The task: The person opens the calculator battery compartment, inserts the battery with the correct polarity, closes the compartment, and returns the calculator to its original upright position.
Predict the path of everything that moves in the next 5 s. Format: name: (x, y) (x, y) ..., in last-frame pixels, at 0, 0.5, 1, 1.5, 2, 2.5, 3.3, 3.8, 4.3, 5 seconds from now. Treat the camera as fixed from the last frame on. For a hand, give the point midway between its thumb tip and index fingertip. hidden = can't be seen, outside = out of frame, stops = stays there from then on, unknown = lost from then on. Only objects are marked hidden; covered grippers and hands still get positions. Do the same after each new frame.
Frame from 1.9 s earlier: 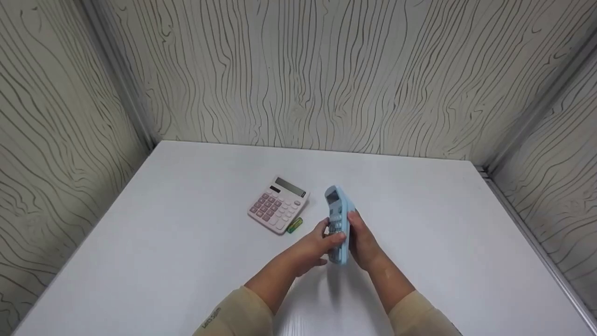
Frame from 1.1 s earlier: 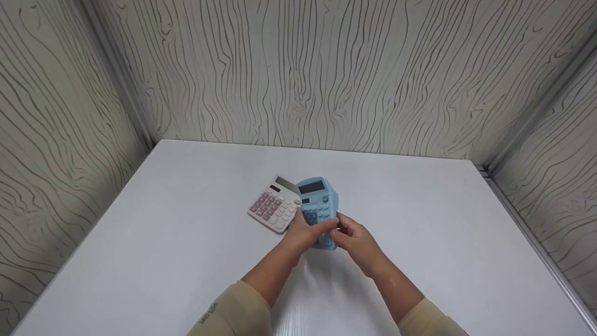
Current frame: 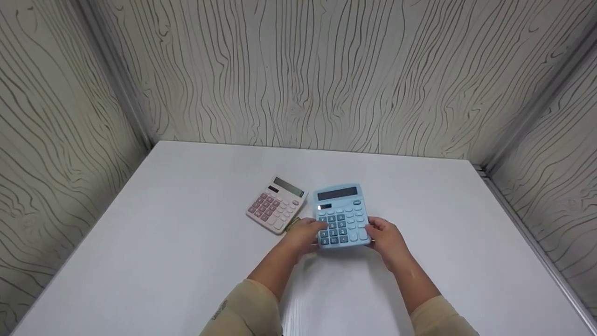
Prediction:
light blue calculator: (340, 217) (347, 223) stops
left hand: (330, 230) (334, 237) (339, 237) (341, 236) (343, 231) (343, 226) (290, 202) (263, 206) stops
right hand: (370, 229) (375, 235) (379, 239) (383, 242) (383, 242) (384, 239) (343, 202) (322, 197) (316, 198) (312, 200)

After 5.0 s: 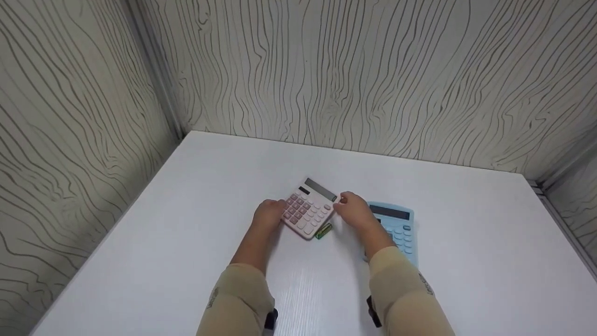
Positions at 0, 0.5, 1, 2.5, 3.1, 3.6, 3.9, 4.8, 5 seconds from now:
pink calculator: (309, 208) (310, 208) (310, 207) (338, 218) (343, 223) (347, 222) (350, 221) (358, 219) (359, 215)
left hand: (288, 210) (288, 211) (288, 217) (313, 227) (335, 230) (346, 236) (349, 236) (355, 232) (355, 228)
right hand: (345, 206) (341, 205) (343, 203) (378, 209) (380, 211) (379, 207) (379, 204) (384, 212) (380, 218)

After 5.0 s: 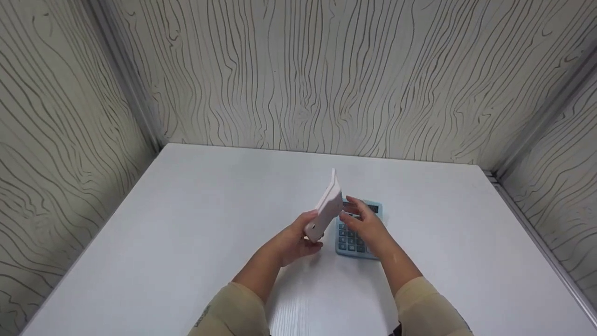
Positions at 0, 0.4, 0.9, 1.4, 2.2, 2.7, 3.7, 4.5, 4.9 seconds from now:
pink calculator: (326, 207) (326, 204) (326, 204) (325, 210) (317, 232) (317, 247) (308, 272) stops
left hand: (326, 222) (329, 219) (326, 215) (321, 214) (307, 216) (307, 236) (293, 263) (296, 269) (296, 272)
right hand: (350, 211) (351, 207) (350, 208) (349, 212) (343, 228) (341, 239) (332, 260) (330, 265) (330, 265)

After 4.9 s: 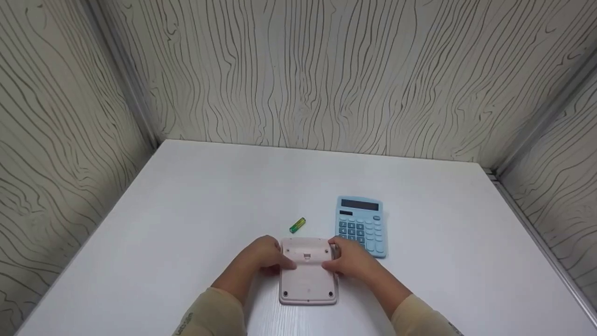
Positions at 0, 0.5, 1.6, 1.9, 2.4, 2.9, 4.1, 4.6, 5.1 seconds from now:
pink battery cover: (307, 252) (307, 252) (298, 251) (298, 250) (298, 247) (299, 243) (333, 245) (341, 254) (340, 261)
right hand: (330, 263) (322, 256) (311, 262) (312, 263) (313, 262) (314, 261) (346, 256) (354, 266) (352, 272)

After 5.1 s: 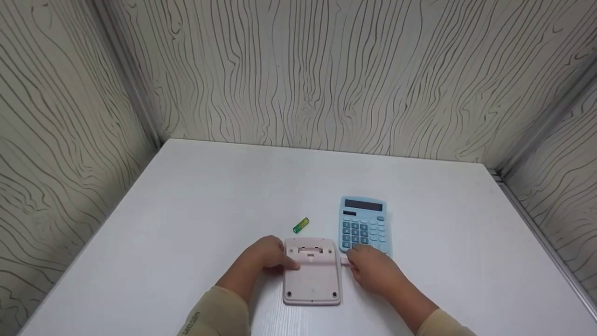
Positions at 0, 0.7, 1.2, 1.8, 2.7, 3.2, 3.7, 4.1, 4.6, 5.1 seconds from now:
green and yellow battery: (300, 225) (300, 225) (300, 225) (300, 225) (297, 228) (300, 229) (309, 227) (313, 224) (316, 225) (318, 228)
right hand: (356, 272) (350, 261) (329, 243) (310, 233) (302, 235) (306, 236) (315, 234) (317, 231) stops

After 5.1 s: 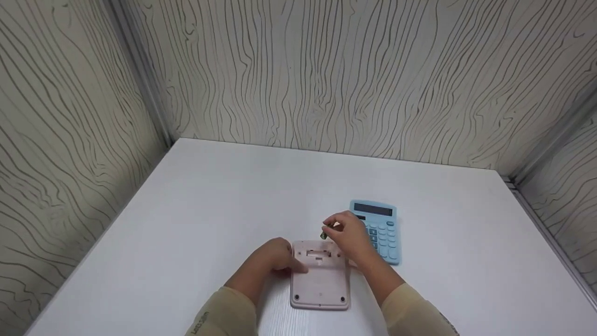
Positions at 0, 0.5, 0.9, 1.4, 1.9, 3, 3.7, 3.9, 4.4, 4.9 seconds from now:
green and yellow battery: (326, 231) (328, 231) (324, 235) (317, 239) (314, 244) hidden hidden hidden hidden hidden
right hand: (330, 234) (330, 233) (327, 237) (321, 247) (316, 253) (314, 262) stops

